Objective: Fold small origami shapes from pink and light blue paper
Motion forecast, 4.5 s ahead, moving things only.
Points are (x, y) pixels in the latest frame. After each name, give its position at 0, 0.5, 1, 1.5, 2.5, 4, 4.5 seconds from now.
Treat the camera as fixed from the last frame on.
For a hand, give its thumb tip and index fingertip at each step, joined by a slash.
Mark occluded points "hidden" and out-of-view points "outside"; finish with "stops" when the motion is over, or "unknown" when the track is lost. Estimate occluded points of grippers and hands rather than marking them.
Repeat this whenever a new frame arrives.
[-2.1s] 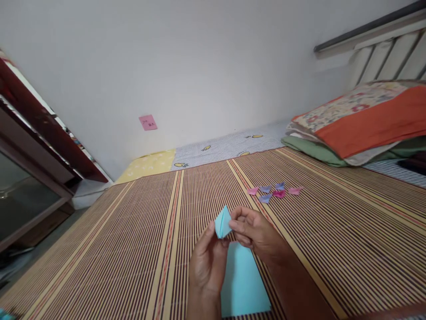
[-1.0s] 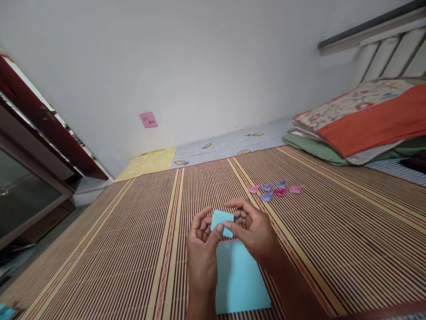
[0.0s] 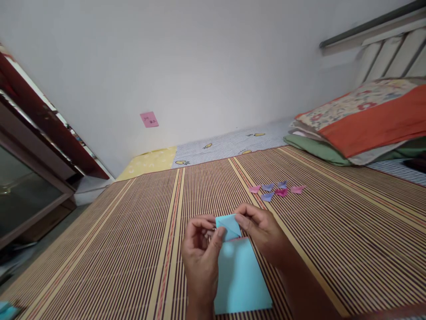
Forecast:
small folded light blue origami paper: (228, 227) (225, 228) (227, 232) (227, 233) (230, 240) (230, 224) (230, 219)
left hand: (222, 225)/(212, 229) (217, 225)/(216, 231) (225, 226)/(224, 231) (223, 224)/(225, 229) (229, 233)/(226, 230) (223, 222)/(221, 234) (228, 223)/(223, 230)
right hand: (234, 214)/(237, 227) (230, 220)/(226, 217) (229, 224)/(232, 225) (230, 225)/(236, 231) (233, 232)/(238, 235) (237, 215)/(237, 226) (233, 216)/(239, 222)

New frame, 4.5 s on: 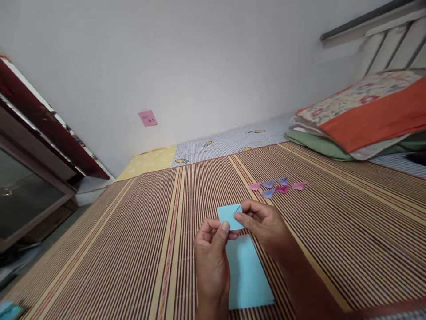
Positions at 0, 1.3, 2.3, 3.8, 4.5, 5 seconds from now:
small folded light blue origami paper: (230, 217) (228, 217) (227, 216) (221, 228) (221, 226) (225, 230)
left hand: (228, 221)/(223, 228) (233, 223)/(227, 232) (238, 224)/(233, 229) (216, 222)/(215, 224) (217, 222)/(217, 222) (227, 227)/(228, 224)
right hand: (234, 214)/(239, 219) (241, 213)/(236, 213) (230, 217)/(237, 229) (225, 226)/(224, 226) (232, 220)/(231, 228) (230, 224)/(230, 231)

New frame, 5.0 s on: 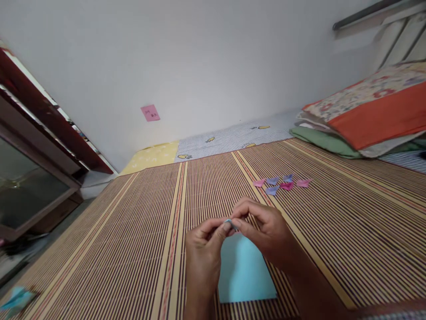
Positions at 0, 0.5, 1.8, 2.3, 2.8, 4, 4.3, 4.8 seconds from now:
small folded light blue origami paper: (229, 224) (226, 226) (241, 231) (236, 229) (227, 222) stops
left hand: (231, 222)/(233, 219) (232, 222)/(233, 222) (234, 220)/(246, 243) (227, 220)/(229, 236) (220, 214)/(222, 220) (224, 219)/(220, 209) (217, 215)/(216, 205) (215, 214)/(216, 212)
right hand: (235, 219)/(235, 226) (233, 220)/(232, 227) (238, 211)/(241, 220) (239, 206)/(234, 218) (234, 215)/(237, 226) (235, 210)/(241, 218) (233, 211)/(234, 209) (230, 215)/(228, 213)

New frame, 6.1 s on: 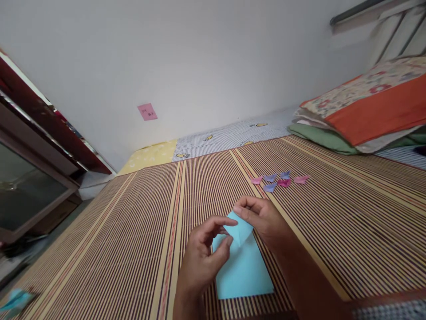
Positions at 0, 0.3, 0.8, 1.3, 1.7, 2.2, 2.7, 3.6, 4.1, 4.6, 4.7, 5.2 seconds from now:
small folded light blue origami paper: (239, 228) (238, 229) (238, 229) (239, 228) (238, 228) (235, 228) (219, 214) (214, 218) (218, 217) (222, 219) (221, 219) (227, 216)
left hand: (230, 238)/(235, 224) (232, 241)/(235, 224) (234, 240)/(235, 224) (236, 243)/(236, 224) (233, 240)/(235, 224) (233, 230)/(233, 225) (211, 218)/(213, 215) (204, 214)/(199, 211) (209, 213)/(207, 215) (214, 215)/(213, 215) (213, 214)/(213, 215) (223, 221)/(219, 212)
right hand: (232, 206)/(237, 215) (232, 207)/(238, 216) (232, 206)/(239, 216) (233, 207)/(238, 216) (231, 207)/(236, 215) (230, 208)/(235, 217) (230, 221)/(226, 215) (226, 221)/(220, 222) (228, 220)/(219, 219) (227, 221)/(218, 225) (227, 221)/(218, 225) (227, 214)/(228, 221)

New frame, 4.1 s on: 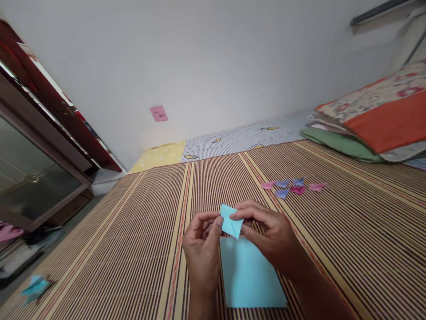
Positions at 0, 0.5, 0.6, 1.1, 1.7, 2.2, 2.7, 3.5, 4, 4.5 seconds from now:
small folded light blue origami paper: (231, 221) (235, 223) (234, 223) (240, 220) (240, 222) stops
left hand: (222, 216)/(219, 218) (226, 218)/(225, 218) (226, 218)/(225, 218) (236, 225)/(232, 216) (233, 224)/(234, 220) (235, 224)/(236, 220) (235, 223)/(237, 218) (234, 219)/(232, 222) (235, 219)/(232, 225) (234, 218)/(228, 222)
right hand: (241, 225)/(232, 223) (240, 226)/(232, 229) (240, 226)/(231, 229) (240, 218)/(241, 226) (239, 219)/(242, 224) (241, 218)/(242, 224) (242, 219)/(245, 226) (240, 219)/(245, 226) (239, 215)/(245, 219) (239, 214)/(243, 213)

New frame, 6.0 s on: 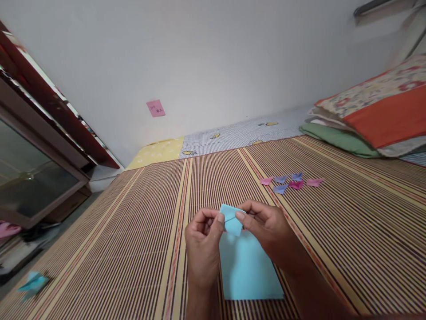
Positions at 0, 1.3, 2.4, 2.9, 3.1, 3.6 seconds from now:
small folded light blue origami paper: (232, 220) (234, 224) (241, 223) (243, 226) (241, 223) (237, 223)
left hand: (222, 212)/(221, 219) (229, 217)/(227, 223) (234, 216)/(235, 226) (239, 219)/(238, 229) (233, 218)/(231, 230) (235, 217)/(232, 224)
right hand: (235, 213)/(235, 220) (236, 214)/(241, 229) (241, 204)/(243, 216) (238, 207)/(242, 218) (241, 205)/(239, 214) (234, 220)/(241, 230)

